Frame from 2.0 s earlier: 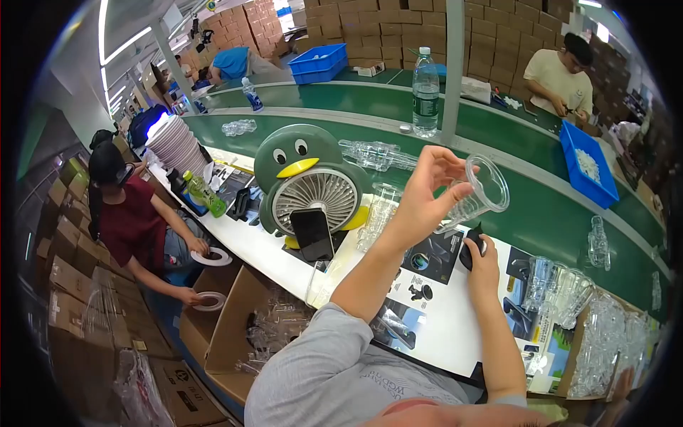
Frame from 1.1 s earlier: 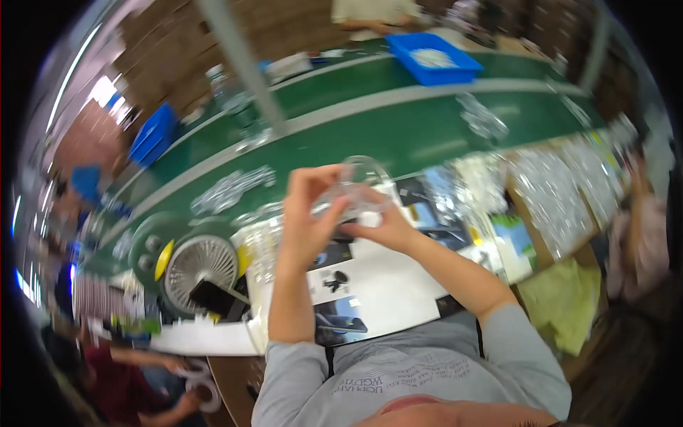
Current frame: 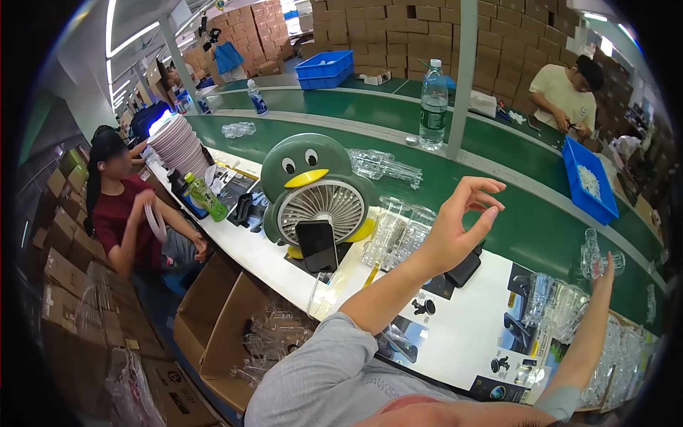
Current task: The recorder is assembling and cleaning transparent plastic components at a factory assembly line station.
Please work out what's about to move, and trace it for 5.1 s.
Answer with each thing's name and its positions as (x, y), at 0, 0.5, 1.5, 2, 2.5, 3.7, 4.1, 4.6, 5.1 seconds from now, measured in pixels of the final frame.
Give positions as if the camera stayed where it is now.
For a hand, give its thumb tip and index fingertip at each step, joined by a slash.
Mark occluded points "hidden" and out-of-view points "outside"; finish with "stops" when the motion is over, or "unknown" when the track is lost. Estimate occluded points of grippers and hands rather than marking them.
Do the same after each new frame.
clear plastic flanged tube: (606, 265) (608, 272) (603, 204) (546, 236) (567, 287) (518, 281) (515, 281) (514, 284) (510, 289)
clear plastic body with side tubes: (590, 254) (592, 255) (580, 181) (522, 194) (480, 192) (405, 208) (403, 212) (403, 216) (435, 226)
left hand: (494, 213)/(496, 189) (481, 198)/(480, 178) (509, 230)/(516, 203) (474, 173)/(490, 177) (435, 160)/(463, 154) (385, 173)/(437, 150) (384, 177)/(437, 152) (384, 180)/(435, 154) (375, 183)/(432, 157)
right hand: (609, 251)/(605, 253) (610, 256)/(605, 260) (597, 207)/(594, 201) (526, 258)/(546, 230) (538, 314)/(557, 274) (513, 314)/(524, 251) (513, 314)/(521, 253) (513, 318)/(520, 257) (499, 317)/(512, 260)

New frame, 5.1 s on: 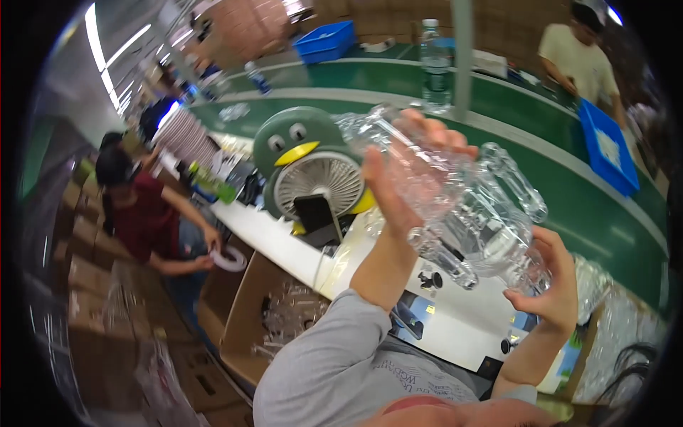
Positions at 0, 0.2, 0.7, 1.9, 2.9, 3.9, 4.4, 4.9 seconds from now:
clear plastic flanged tube: (521, 265) (486, 254) (437, 279) (460, 289) (372, 419) (575, 196) (552, 181) (542, 190)
clear plastic body with side tubes: (443, 192) (432, 187) (380, 237) (398, 233) (366, 347) (519, 163) (502, 162) (495, 167)
left hand: (353, 150)/(417, 116) (361, 162)/(424, 114) (324, 290)/(375, 165) (326, 270)/(389, 161) (486, 302)/(521, 240) (249, 260)/(235, 252) (245, 263)/(232, 253) (278, 235)/(264, 233)
right hand: (507, 296)/(523, 232) (497, 275)/(512, 227) (462, 282)/(478, 251) (473, 279)/(490, 244) (526, 269)/(561, 209) (539, 190)/(537, 154) (536, 182)/(522, 156) (532, 193)/(521, 161)

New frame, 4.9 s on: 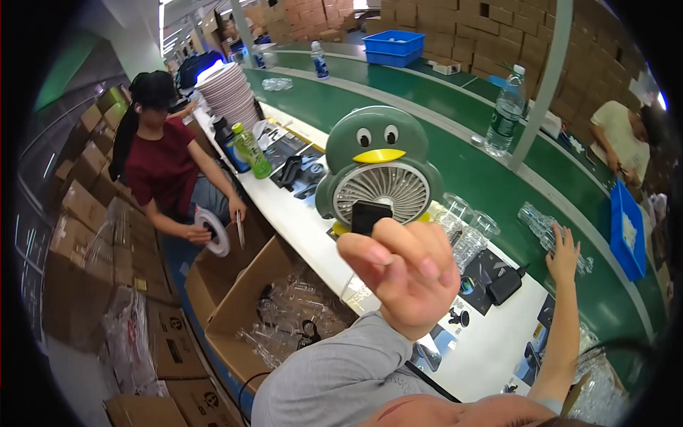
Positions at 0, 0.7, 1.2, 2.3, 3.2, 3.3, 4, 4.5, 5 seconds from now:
clear plastic flanged tube: hidden hidden hidden hidden (267, 278) (254, 263) (498, 340) (503, 362) (522, 368)
clear plastic flanged tube: hidden hidden hidden hidden (266, 268) (256, 248) (474, 346) (471, 337) (459, 345)
left hand: (397, 260)/(383, 255) (255, 422)/(243, 424) (275, 281)/(268, 274) (287, 291)/(284, 290) (252, 266)/(250, 265) (232, 248)/(233, 247) (478, 323)/(489, 318) (441, 337)/(470, 314) (431, 341)/(440, 329)
right hand: (556, 255)/(556, 224) (535, 298)/(545, 285) (525, 293)/(534, 279) (527, 296)/(534, 283) (531, 294)/(538, 283) (532, 294)/(540, 284) (474, 372)/(509, 340) (498, 376)/(512, 364) (491, 391)/(507, 378)

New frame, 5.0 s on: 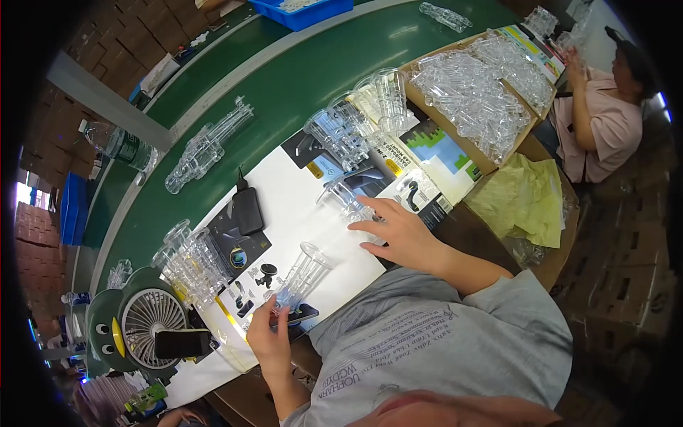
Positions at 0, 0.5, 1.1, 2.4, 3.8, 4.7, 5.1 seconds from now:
clear plastic flanged tube: (350, 206) (352, 111) (344, 103) (343, 107) (343, 107) (343, 107) hidden
clear plastic flanged tube: (302, 276) (313, 275) (313, 274) (283, 186) (308, 133) (302, 116) (336, 84)
left hand: (287, 311)/(274, 300) (300, 314)/(287, 303) (297, 313)/(288, 303) (297, 238)/(297, 225) (347, 156)/(336, 140) (315, 150)/(317, 137) (340, 110)/(351, 99)
right hand: (367, 249)/(355, 230) (366, 161)/(358, 133) (352, 133)/(348, 117) (399, 128)/(392, 114) (403, 117)/(397, 99) (420, 129)/(418, 104) (422, 130)/(420, 111)

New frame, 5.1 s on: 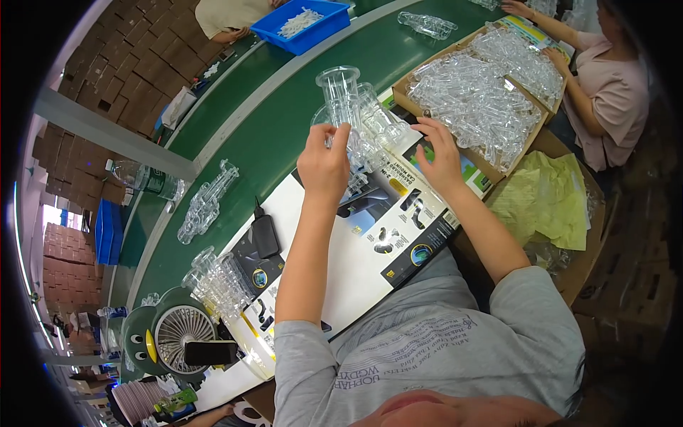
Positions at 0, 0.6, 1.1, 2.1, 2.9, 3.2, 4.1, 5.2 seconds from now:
clear plastic flanged tube: (341, 105) (363, 121) (363, 121) hidden hidden hidden hidden hidden
clear plastic flanged tube: hidden hidden hidden hidden hidden hidden (305, 383) (296, 349)
left hand: (335, 139)/(342, 127) (326, 143)/(340, 124) (311, 171)/(318, 143) (323, 363)/(320, 361) (333, 348)/(330, 351) (309, 357)/(299, 356) (300, 386)/(287, 379) (288, 360)/(280, 328)
right hand: (423, 145)/(417, 126) (425, 148)/(419, 131) (431, 142)/(423, 124) (437, 130)/(424, 109) (432, 127)/(421, 107) (436, 126)/(426, 107) (435, 126)/(427, 107) (285, 222)/(259, 232)

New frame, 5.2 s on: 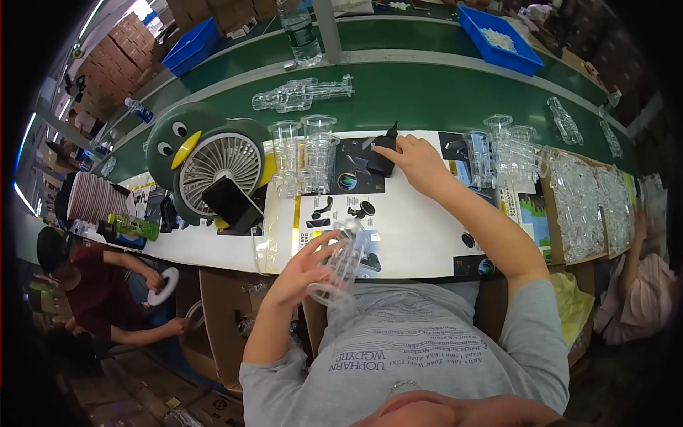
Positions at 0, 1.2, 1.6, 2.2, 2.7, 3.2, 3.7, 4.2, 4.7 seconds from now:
black glue bottle: (383, 154) (396, 142) (411, 104) (455, 101) (459, 101) (461, 104) (465, 101) (513, 115) (478, 130)
clear plastic flanged tube: (341, 267) (334, 259) (339, 218) (342, 226) (340, 242) (345, 246) (350, 260) (391, 141) (375, 149)
left hand: (328, 271)/(339, 237) (324, 270)/(341, 231) (330, 238)/(349, 207) (338, 247)/(353, 212) (325, 242)/(357, 235) (330, 246)/(360, 240) (338, 254)/(361, 238) (410, 157)/(399, 134) (391, 159)/(377, 131)
right hand: (407, 161)/(381, 148) (400, 153)/(380, 135) (394, 118)/(406, 87) (440, 106)/(454, 81) (444, 107)/(458, 82) (444, 113)/(458, 85) (459, 107)/(470, 81) (516, 111)/(525, 90) (489, 111)/(492, 91)

